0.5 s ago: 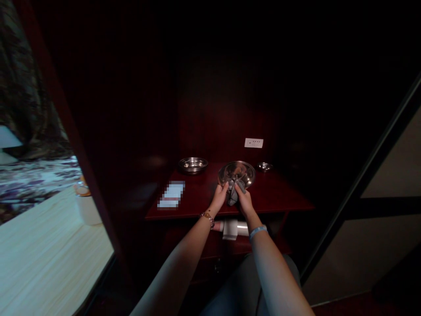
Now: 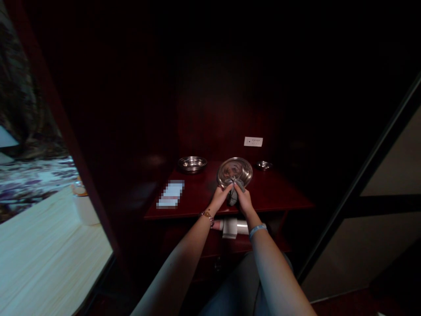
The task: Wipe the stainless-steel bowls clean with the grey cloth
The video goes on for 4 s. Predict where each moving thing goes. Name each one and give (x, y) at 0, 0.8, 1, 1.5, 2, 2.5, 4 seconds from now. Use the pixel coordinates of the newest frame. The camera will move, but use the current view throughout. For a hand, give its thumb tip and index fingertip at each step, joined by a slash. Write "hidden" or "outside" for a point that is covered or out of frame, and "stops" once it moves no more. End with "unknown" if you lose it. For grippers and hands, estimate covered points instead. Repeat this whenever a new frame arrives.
left hand: (233, 184)/(232, 181) (226, 181)/(228, 183) (224, 180)/(226, 183) (231, 183)/(233, 185) (222, 179)/(225, 185) (234, 185)/(233, 184) (231, 184)/(231, 188)

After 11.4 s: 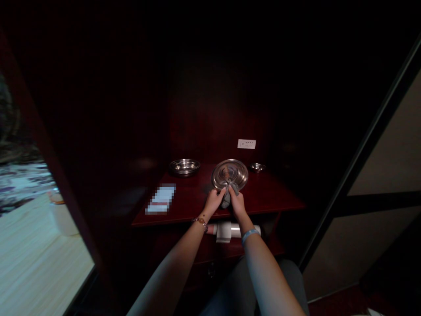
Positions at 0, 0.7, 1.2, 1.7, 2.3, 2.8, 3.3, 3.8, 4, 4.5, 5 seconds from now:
left hand: (226, 189)/(227, 191) (218, 184)/(220, 191) (224, 188)/(225, 193) (219, 184)/(219, 192) (226, 188)/(227, 191) (226, 189)/(227, 191) (225, 187)/(226, 194) (224, 186)/(223, 191) (227, 188)/(227, 190) (223, 186)/(223, 193) (219, 184)/(219, 189)

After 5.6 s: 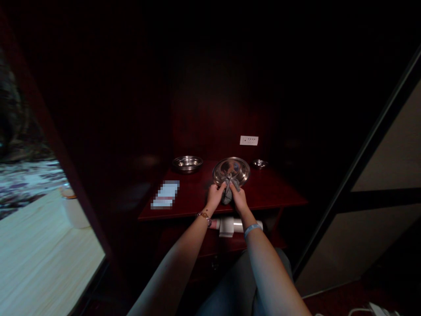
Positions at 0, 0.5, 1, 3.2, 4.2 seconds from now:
large stainless-steel bowl: (232, 172) (225, 173) (225, 174) (220, 185) (219, 185)
grey cloth: (229, 190) (229, 188) (232, 188) (242, 183) (231, 182)
left hand: (226, 183)/(225, 189) (213, 178)/(215, 180) (216, 182)/(209, 176) (210, 178)/(214, 177) (207, 182)/(211, 180)
right hand: (230, 184)/(227, 186) (229, 184)/(227, 184) (232, 183)/(230, 184) (250, 182)/(247, 181) (231, 186)/(236, 177)

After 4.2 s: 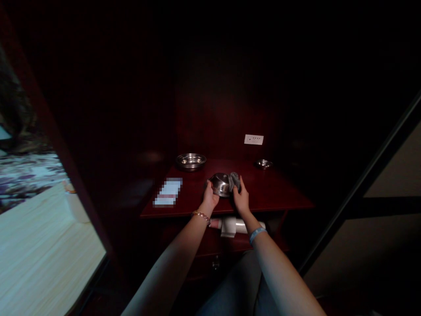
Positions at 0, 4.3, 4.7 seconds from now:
right hand: (236, 186)/(241, 177) (237, 184)/(236, 178) (233, 188)/(233, 180)

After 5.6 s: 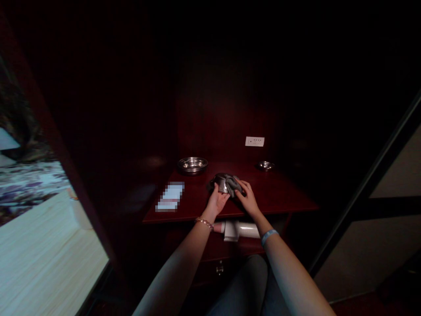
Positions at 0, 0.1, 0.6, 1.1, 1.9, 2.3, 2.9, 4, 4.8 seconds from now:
large stainless-steel bowl: (225, 184) (226, 182) (227, 183) (229, 183) (229, 180) (234, 180) stops
grey cloth: (232, 183) (241, 181) (241, 185) (239, 189) (238, 186) (245, 184) stops
left hand: (217, 183)/(224, 181) (215, 183)/(221, 180) (212, 184)/(217, 179) (215, 183)/(221, 180) (217, 182)/(223, 180) (228, 182)/(231, 181) (222, 181)/(226, 182) (236, 187)/(236, 189) (233, 184)/(232, 180)
right hand: (236, 190)/(236, 180) (245, 186)/(244, 178) (248, 183)/(239, 182) (241, 186)/(236, 189) (239, 184)/(236, 184) (245, 184)/(243, 182) stops

